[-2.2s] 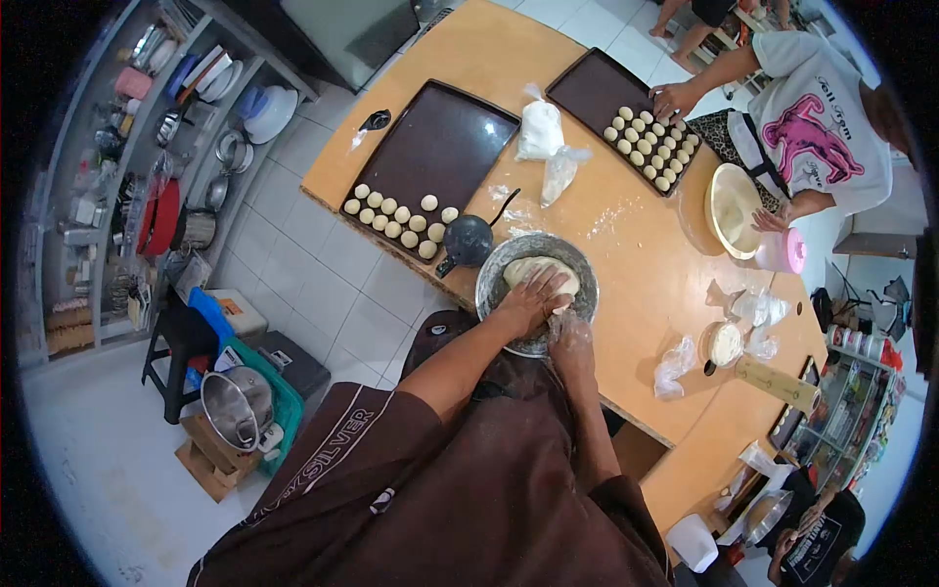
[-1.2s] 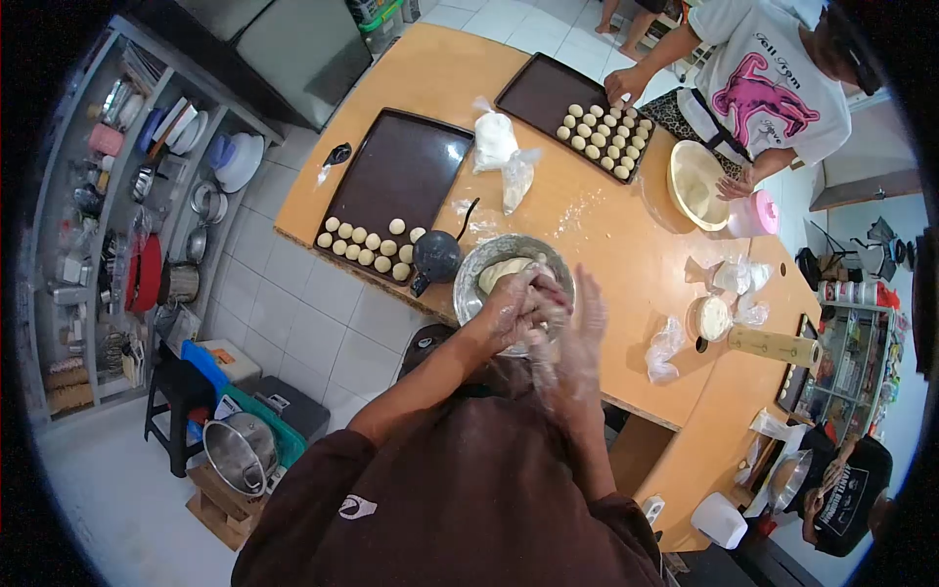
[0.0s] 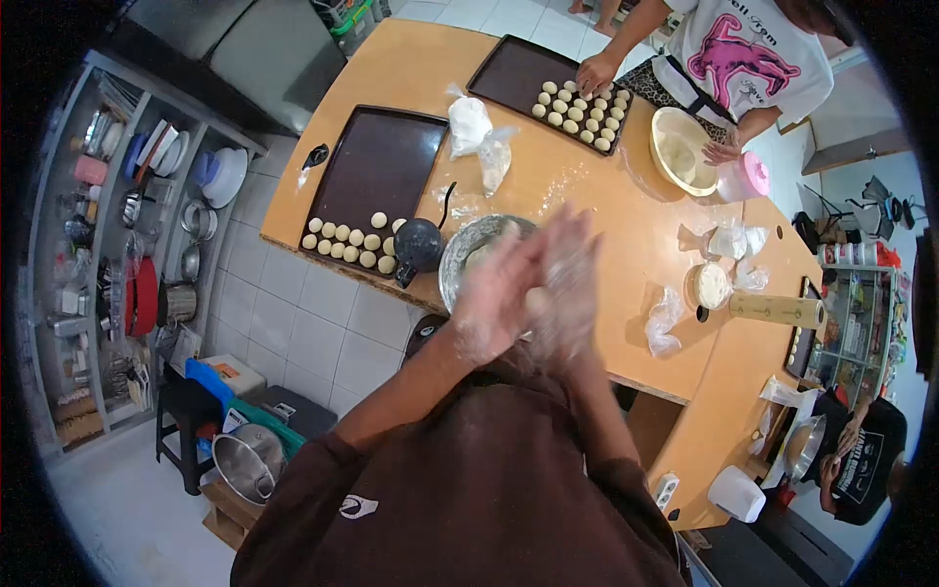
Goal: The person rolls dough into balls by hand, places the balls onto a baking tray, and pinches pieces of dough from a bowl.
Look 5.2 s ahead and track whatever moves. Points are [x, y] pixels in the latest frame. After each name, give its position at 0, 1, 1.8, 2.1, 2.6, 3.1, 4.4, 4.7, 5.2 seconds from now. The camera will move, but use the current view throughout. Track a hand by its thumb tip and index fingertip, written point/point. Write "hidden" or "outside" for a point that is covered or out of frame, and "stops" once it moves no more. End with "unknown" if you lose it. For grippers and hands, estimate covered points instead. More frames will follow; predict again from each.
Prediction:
left hand: [532, 247]/[571, 237] [540, 254]/[573, 249] [501, 218]/[540, 198] [490, 230]/[532, 212] [502, 248]/[536, 246] [451, 227]/[502, 214] [432, 232]/[512, 222] [434, 235]/[520, 231] [414, 217]/[502, 213]
right hand: [518, 281]/[543, 216] [524, 280]/[550, 203] [473, 324]/[485, 251] [482, 312]/[487, 244] [476, 293]/[478, 233] [456, 320]/[446, 260] [451, 314]/[447, 248] [450, 309]/[447, 251] [432, 349]/[414, 293]

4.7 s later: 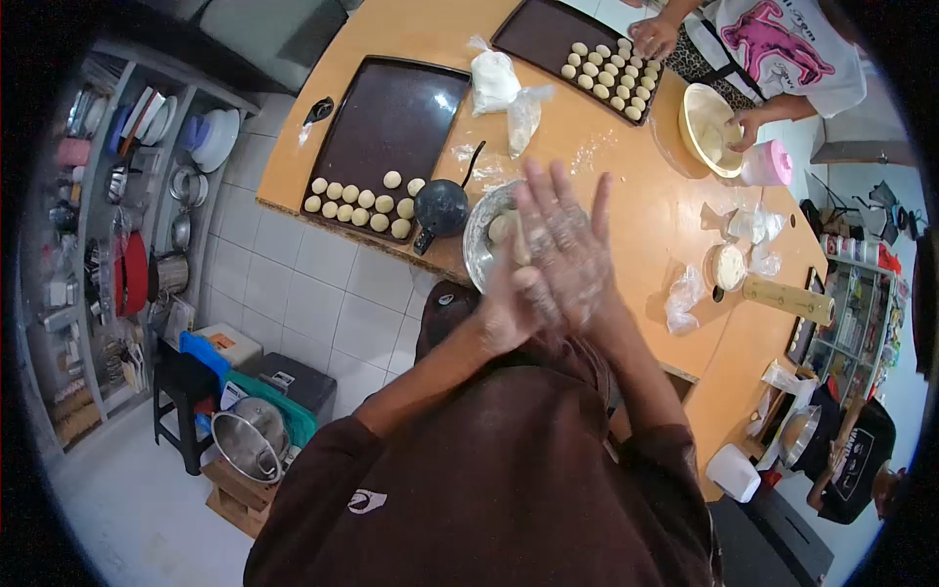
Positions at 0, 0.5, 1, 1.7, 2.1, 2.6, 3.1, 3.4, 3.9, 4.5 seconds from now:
left hand: [482, 205]/[572, 204] [462, 183]/[557, 183] [469, 236]/[544, 211] [483, 226]/[544, 218] [466, 233]/[528, 212] [389, 220]/[483, 213] [361, 214]/[453, 202] [325, 195]/[416, 179] [331, 192]/[405, 184] [269, 175]/[330, 154]
right hand: [498, 290]/[494, 222] [477, 336]/[457, 272] [472, 318]/[459, 237] [447, 342]/[427, 283] [444, 311]/[436, 228] [405, 322]/[399, 233] [315, 378]/[287, 305] [311, 327]/[304, 239] [242, 318]/[224, 245] [225, 242]/[244, 154]

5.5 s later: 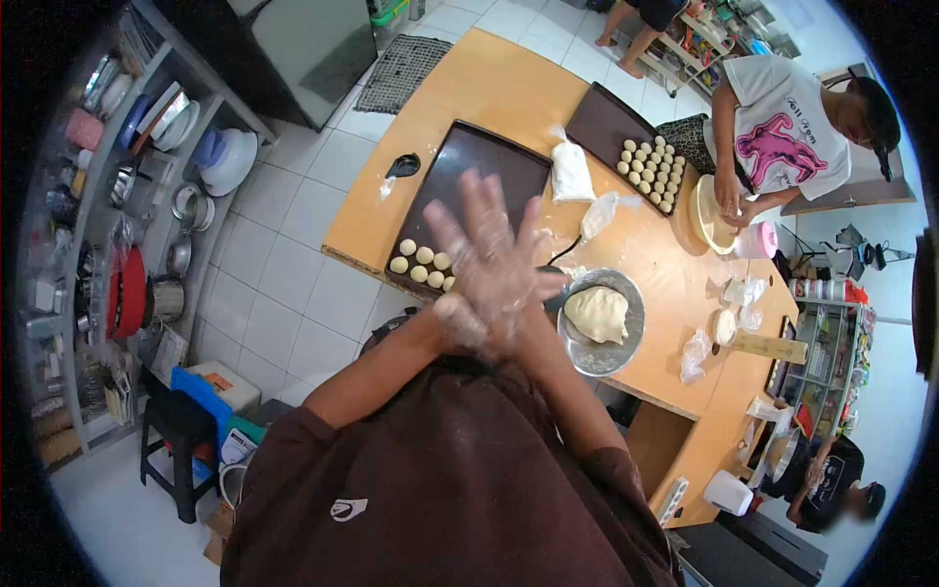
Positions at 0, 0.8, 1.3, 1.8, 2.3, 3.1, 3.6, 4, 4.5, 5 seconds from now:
left hand: [478, 216]/[537, 221] [470, 222]/[530, 221] [437, 203]/[517, 217] [463, 217]/[530, 230] [456, 217]/[531, 222] [474, 215]/[540, 227] [475, 200]/[548, 218] [468, 201]/[523, 206] [447, 224]/[520, 224] [460, 218]/[508, 239]
right hand: [459, 276]/[484, 187] [440, 280]/[452, 188] [432, 311]/[447, 209] [421, 338]/[424, 240] [431, 300]/[435, 210] [457, 270]/[483, 189] [456, 302]/[469, 221] [436, 310]/[442, 227] [441, 292]/[447, 209] [498, 225]/[518, 176]

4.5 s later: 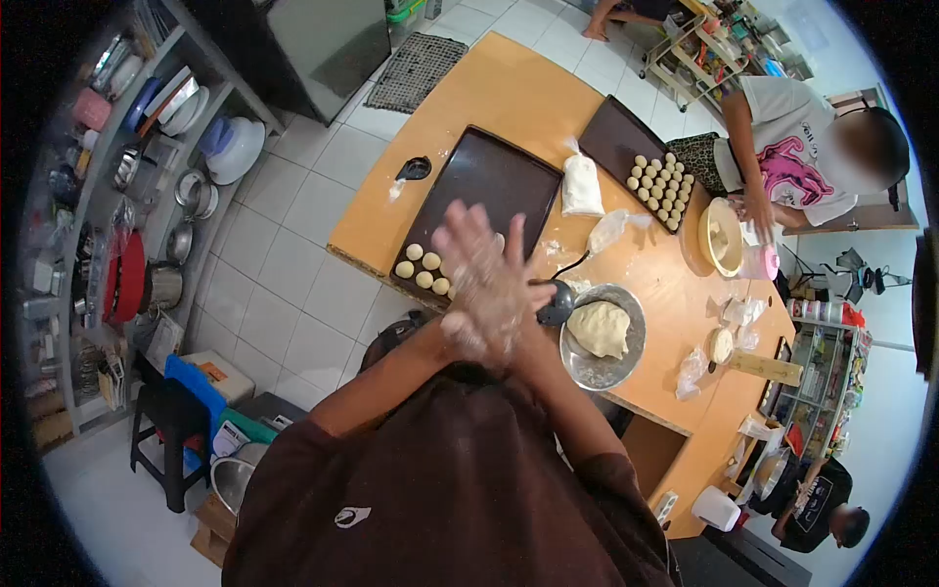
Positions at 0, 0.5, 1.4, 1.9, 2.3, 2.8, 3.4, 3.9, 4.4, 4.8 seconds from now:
small dough ball: hidden [496, 278] [507, 289] [502, 254] [498, 227] [472, 253] stops
left hand: [461, 237]/[533, 239] [474, 230]/[521, 254] [470, 261]/[491, 260] [461, 254]/[480, 250] [389, 203]/[422, 203] [333, 256]/[362, 255] [355, 248]/[379, 252] [365, 248]/[383, 253] [430, 269]/[441, 254] [433, 269]/[437, 260]
right hand: [455, 308]/[464, 223] [513, 241]/[535, 192] [492, 288]/[493, 268] [484, 274]/[481, 253] [488, 233]/[488, 218] [465, 253]/[460, 247] [474, 255]/[471, 249] [473, 256]/[467, 243] [509, 298]/[511, 283] [504, 324]/[510, 314]

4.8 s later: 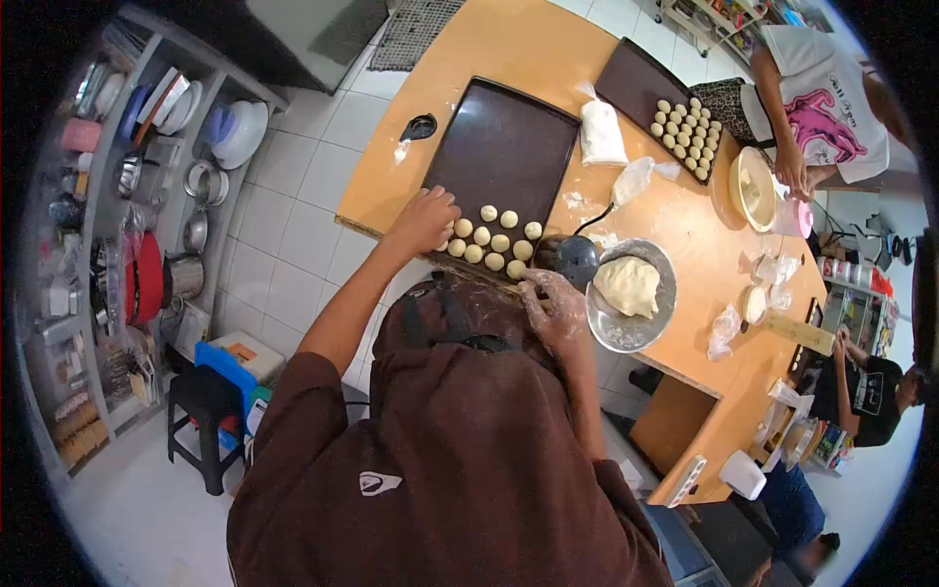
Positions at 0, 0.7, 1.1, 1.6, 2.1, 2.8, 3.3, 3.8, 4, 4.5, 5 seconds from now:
left hand: [446, 231]/[450, 222] [444, 229]/[448, 210] [441, 229]/[447, 212] [441, 232]/[449, 212] [445, 229]/[450, 215] [436, 255]/[434, 237] [487, 241]/[493, 232] [488, 242]/[493, 229] [487, 244]/[493, 227] [459, 241]/[455, 216] [507, 328]/[483, 306]
right hand: [523, 289]/[528, 277] [464, 226]/[466, 221] [465, 228]/[467, 223] [465, 229]/[467, 220] [461, 227]/[466, 217] [604, 308]/[601, 302] [618, 327]/[620, 319] [642, 319]/[644, 311] [642, 322]/[645, 312] [644, 328]/[656, 311] [630, 315]/[658, 298]

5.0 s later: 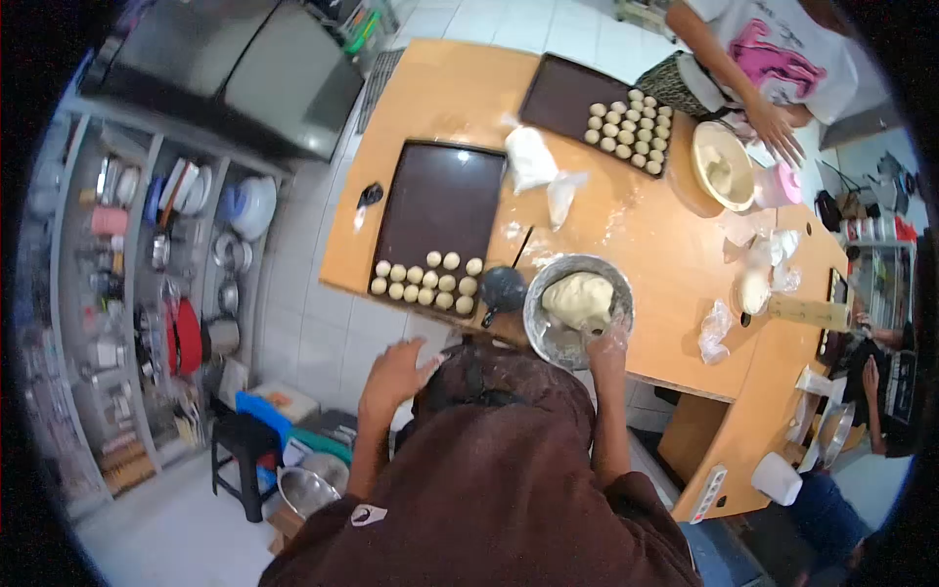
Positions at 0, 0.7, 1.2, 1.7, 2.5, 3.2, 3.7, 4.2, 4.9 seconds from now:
left hand: [437, 358]/[421, 341] [575, 342]/[604, 305] [579, 337]/[609, 297] [575, 330]/[609, 296] [584, 329]/[578, 315] [577, 324]/[567, 310] [559, 326]/[551, 315] [569, 325]/[555, 309] [570, 323]/[558, 306]
right hand: [581, 331]/[612, 310] [604, 325]/[612, 307] [599, 333]/[601, 316] [602, 335]/[617, 316] [612, 323]/[618, 325] [576, 286]/[578, 288] [559, 290]/[565, 306] [559, 297]/[558, 303] [567, 285]/[573, 293]

